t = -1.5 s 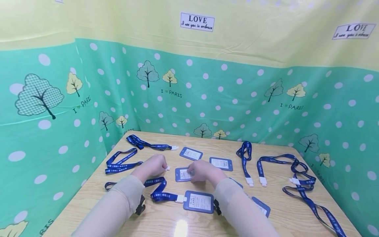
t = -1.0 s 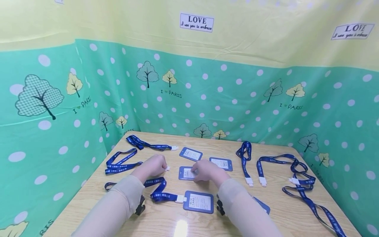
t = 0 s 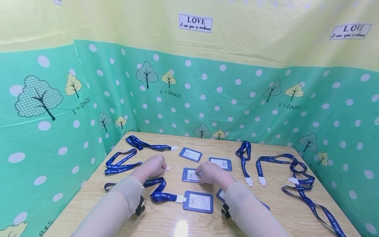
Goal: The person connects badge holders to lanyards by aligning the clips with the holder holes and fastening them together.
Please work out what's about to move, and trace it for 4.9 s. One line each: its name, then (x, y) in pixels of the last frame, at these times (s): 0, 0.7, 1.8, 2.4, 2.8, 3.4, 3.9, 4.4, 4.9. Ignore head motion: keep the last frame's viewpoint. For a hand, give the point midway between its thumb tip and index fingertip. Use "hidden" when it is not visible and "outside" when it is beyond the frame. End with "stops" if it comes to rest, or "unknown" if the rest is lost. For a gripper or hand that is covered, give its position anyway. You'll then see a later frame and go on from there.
blue lanyard with white clip: (120, 169) (120, 169) (120, 168) (120, 169) (120, 169) (124, 169) (127, 169) (129, 169) (131, 169)
left hand: (162, 173) (163, 172) (164, 174) (165, 174) (165, 175) (169, 176) (172, 177) (174, 178) (175, 178)

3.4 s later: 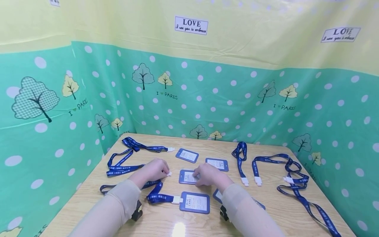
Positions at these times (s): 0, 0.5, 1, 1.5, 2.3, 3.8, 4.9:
blue lanyard with white clip: (121, 170) (123, 170) (126, 170) stops
left hand: (166, 177) (168, 178) (170, 178) stops

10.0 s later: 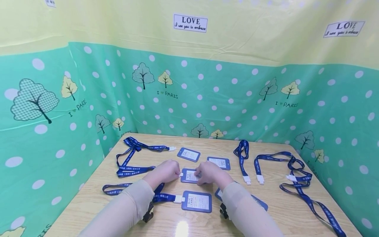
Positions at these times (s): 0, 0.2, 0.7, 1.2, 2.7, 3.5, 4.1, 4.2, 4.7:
left hand: (177, 178) (177, 178) (177, 178) (178, 179) (178, 179) (180, 180) (185, 162) (186, 157) (183, 139)
right hand: (193, 182) (193, 182) (193, 182) (193, 182) (194, 183) (193, 183) (198, 161) (199, 157) (198, 141)

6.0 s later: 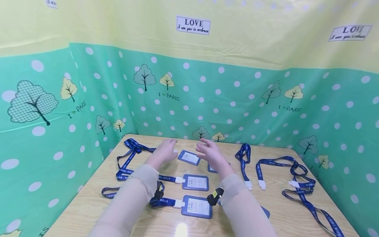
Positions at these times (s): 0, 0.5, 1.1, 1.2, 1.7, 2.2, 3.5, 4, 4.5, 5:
left hand: (175, 147) (172, 152) (170, 158) (170, 158) (170, 161) (171, 163) (170, 162) (169, 165) (168, 168) (167, 169)
right hand: (197, 143) (194, 150) (191, 153) (191, 153) (191, 154) (188, 159) (187, 161) (187, 161) (186, 164) (186, 164)

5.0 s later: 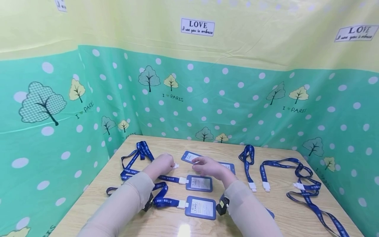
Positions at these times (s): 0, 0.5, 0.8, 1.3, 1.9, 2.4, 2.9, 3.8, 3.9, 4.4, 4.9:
right hand: (190, 165) (193, 155) (198, 145) (202, 132) (197, 144) (194, 163) (194, 168) (195, 165) stops

